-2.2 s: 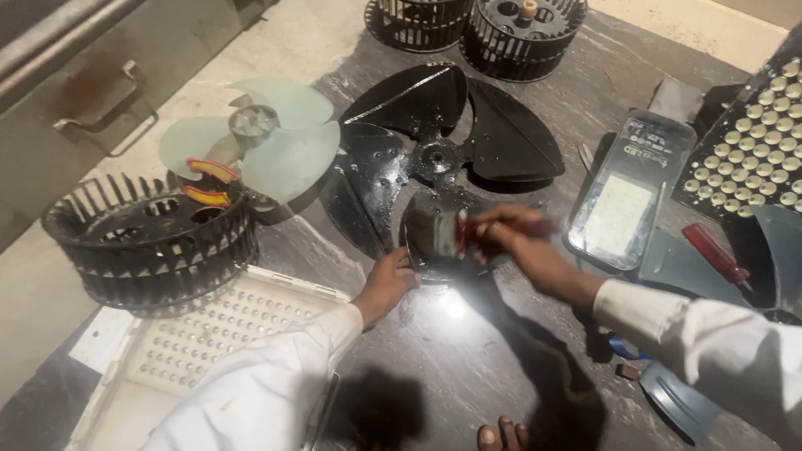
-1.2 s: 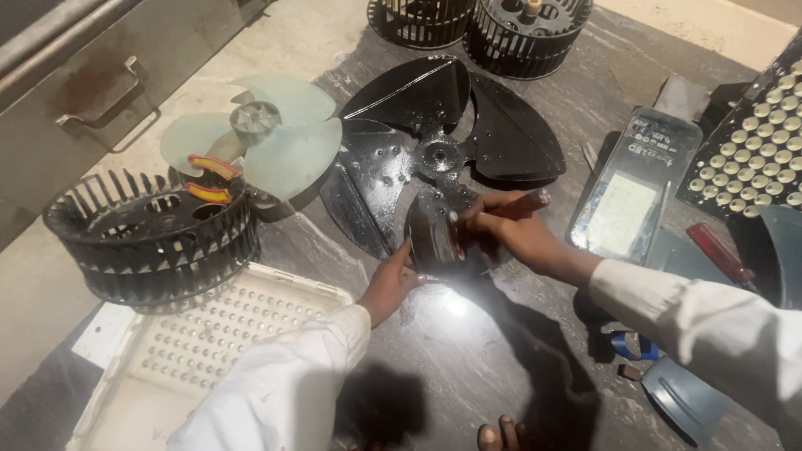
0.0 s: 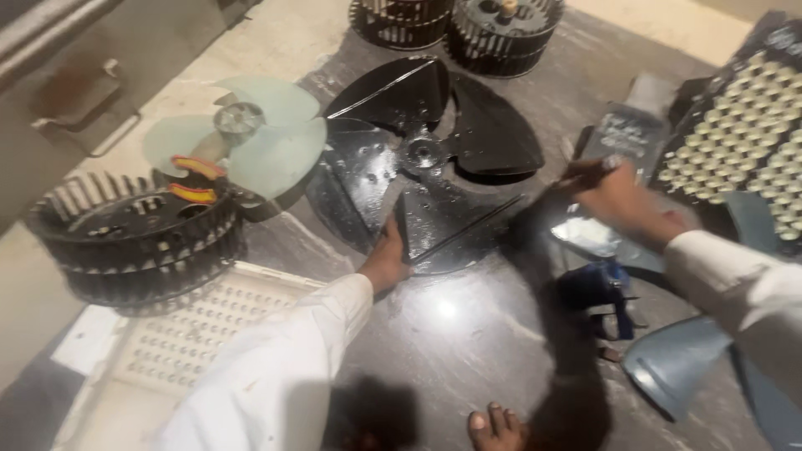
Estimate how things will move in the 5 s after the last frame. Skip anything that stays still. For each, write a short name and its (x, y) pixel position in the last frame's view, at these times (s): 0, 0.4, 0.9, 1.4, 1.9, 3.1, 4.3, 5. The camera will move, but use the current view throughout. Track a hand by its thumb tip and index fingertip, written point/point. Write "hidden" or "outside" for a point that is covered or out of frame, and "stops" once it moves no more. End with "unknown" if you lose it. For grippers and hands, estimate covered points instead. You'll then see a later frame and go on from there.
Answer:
red-handled paintbrush: (574, 185) (491, 241) (512, 225) (552, 192) (577, 183) (529, 190) (532, 234) (498, 200)
left hand: (412, 268)/(389, 208) (409, 273)/(387, 204) (407, 274)/(386, 202) (409, 272)/(385, 202) (408, 273)/(383, 203) (408, 273)/(385, 202) (410, 274)/(385, 202) (402, 264)/(408, 206)
right hand: (566, 183)/(558, 177) (502, 229)/(490, 238) (516, 229)/(502, 223) (550, 199)/(537, 188) (562, 187)/(552, 175) (524, 186)/(520, 186) (542, 236)/(526, 235) (501, 203)/(487, 198)

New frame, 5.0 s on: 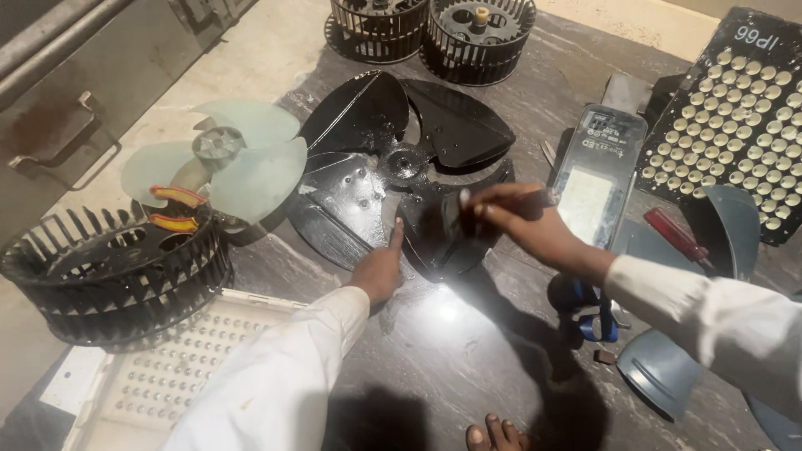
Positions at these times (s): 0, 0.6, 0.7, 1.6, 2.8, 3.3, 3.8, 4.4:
black four-blade metal fan: (403, 164) (403, 163) (403, 164) (403, 163) (405, 163) (405, 162) (402, 166) (431, 169)
red-handled paintbrush: (482, 208) (481, 192) (467, 214) (539, 189) (480, 246) (563, 212) (605, 235) (542, 200)
left hand: (393, 277)/(395, 218) (397, 273)/(395, 217) (398, 275)/(397, 218) (400, 250)/(395, 211) (407, 258)/(391, 213) (404, 215)/(418, 223) (402, 212)/(410, 224) (439, 177)/(454, 173)
right hand: (485, 211)/(471, 206) (495, 192)/(479, 189) (479, 207)/(467, 209) (534, 192)/(518, 197) (488, 238)/(472, 240) (575, 206)/(560, 201) (600, 224)/(585, 227) (525, 206)/(513, 197)

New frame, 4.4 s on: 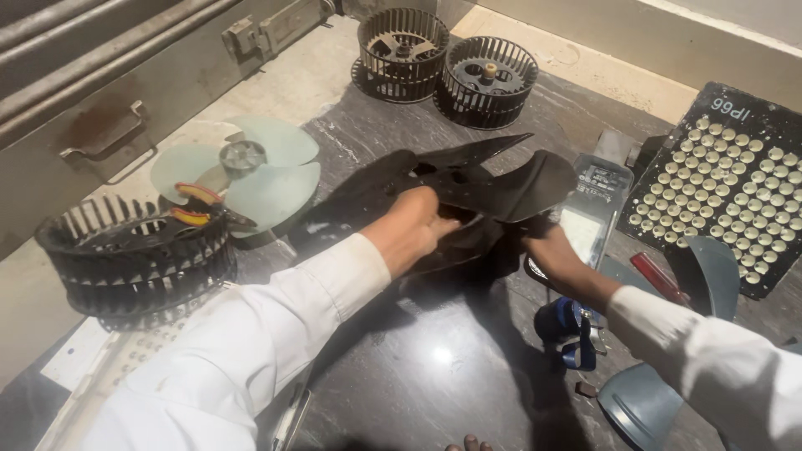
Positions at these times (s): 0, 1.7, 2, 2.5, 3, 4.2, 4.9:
black four-blade metal fan: (432, 194) (431, 162) (430, 188) (414, 216) (423, 191) (420, 152) (402, 155)
red-handled paintbrush: (533, 232) (445, 189) (452, 189) (431, 205) (501, 172) (499, 352) (490, 310)
left hand: (439, 202)/(453, 200) (176, 44)/(191, 45) (265, 163)/(277, 176) (314, 242)/(311, 247) (320, 175)/(315, 176) (385, 235)/(395, 231) (351, 243)/(358, 219)
right hand: (516, 236)/(506, 227) (445, 182)/(459, 195) (428, 189)/(458, 194) (411, 217)/(430, 202) (491, 170)/(510, 183) (548, 375)/(501, 357) (501, 321)/(484, 299)

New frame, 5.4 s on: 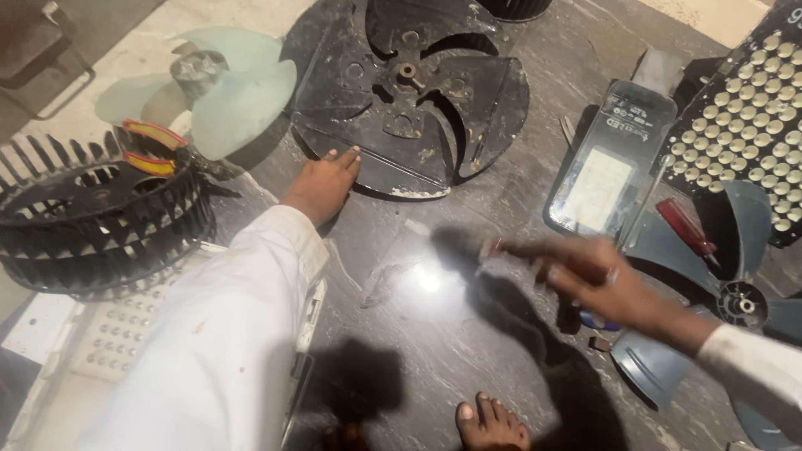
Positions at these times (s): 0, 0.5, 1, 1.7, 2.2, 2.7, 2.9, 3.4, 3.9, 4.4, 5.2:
black four-blade metal fan: (406, 76) (405, 77) (403, 77) (415, 90) (417, 91) (419, 91) (418, 90) (422, 95) (435, 107) (436, 110) (439, 113)
red-handled paintbrush: (520, 254) (512, 292) (430, 328) (557, 190) (437, 254) (437, 274) (512, 235) (595, 127) (516, 175) (521, 162) (496, 196)
left hand: (340, 181)/(354, 159) (337, 144)/(312, 110) (313, 117)/(298, 106) (323, 145)/(329, 152) (329, 147)/(334, 156) (328, 138)/(330, 149) (329, 137)/(333, 152) (334, 144)/(339, 164) (370, 187)/(376, 195) (373, 192)/(377, 197) (377, 204)/(374, 213)
right hand: (549, 262)/(518, 244) (537, 296)/(516, 285) (456, 320)/(437, 314) (563, 180)/(559, 186) (469, 221)/(462, 245) (464, 245)/(454, 258) (535, 206)/(524, 215) (607, 136)/(598, 114) (541, 189)/(522, 175) (521, 157)/(508, 152) (504, 217)/(486, 212)

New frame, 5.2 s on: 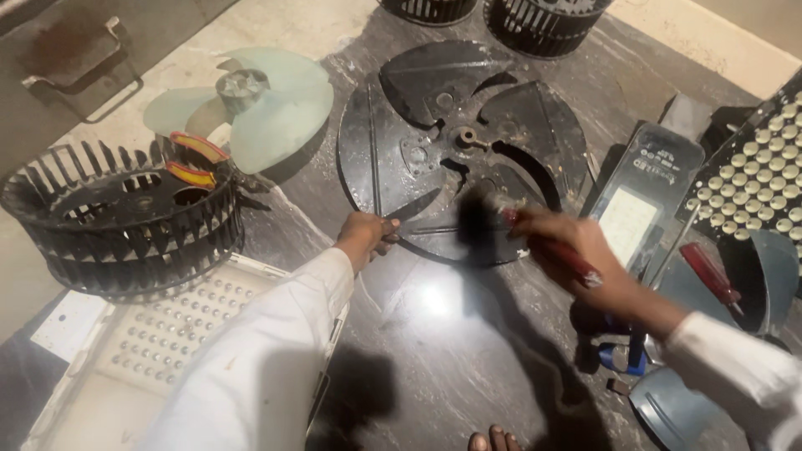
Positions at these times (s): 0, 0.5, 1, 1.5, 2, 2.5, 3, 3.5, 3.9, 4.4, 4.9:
red-handled paintbrush: (520, 228) (531, 219) (539, 200) (524, 203) (480, 205) (456, 221) (460, 255) (459, 290) (460, 286) (520, 229) (527, 286)
left hand: (397, 224)/(393, 232) (394, 219)/(390, 230) (393, 218)/(389, 227) (394, 216)/(391, 227) (401, 221)/(404, 225) (403, 210)/(407, 213) (409, 215)/(412, 217) (410, 214)/(411, 217) (410, 215)/(409, 220) (405, 203)/(411, 218) (400, 206)/(401, 216)
right hand: (527, 249)/(509, 243) (535, 224)/(522, 223) (541, 200)/(531, 190) (527, 194)/(516, 185) (476, 214)/(468, 204) (466, 236)/(450, 237) (462, 262)/(454, 267) (469, 296)/(463, 303) (459, 283)/(464, 295) (510, 247)/(502, 246) (531, 295)/(519, 296)

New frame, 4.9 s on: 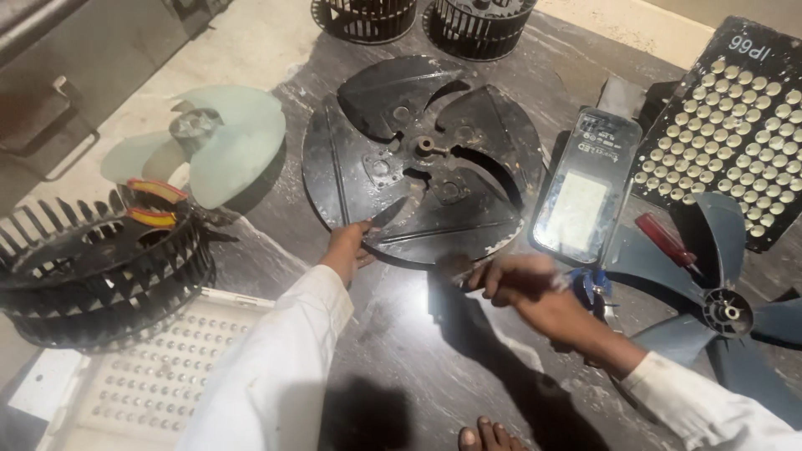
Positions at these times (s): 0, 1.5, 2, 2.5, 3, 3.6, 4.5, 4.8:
black four-blade metal fan: (424, 149) (424, 146) (426, 144) (426, 143) (429, 133) (421, 133) (406, 135) (403, 137)
red-handled paintbrush: (495, 274) (459, 274) (473, 244) (477, 227) (509, 223) (530, 209) (476, 225) (514, 213)
left hand: (371, 218)/(375, 227) (376, 209)/(370, 219) (407, 231)/(377, 202) (416, 260)/(396, 207) (442, 244)/(420, 196) (420, 254)/(412, 214) (392, 254)/(388, 206) (381, 255)/(382, 209)
right hand: (501, 283)/(489, 285) (459, 280)/(456, 284) (461, 252)/(456, 234) (472, 218)/(474, 214) (496, 220)/(499, 215) (516, 204)/(517, 203) (482, 228)/(470, 221) (514, 209)/(504, 204)

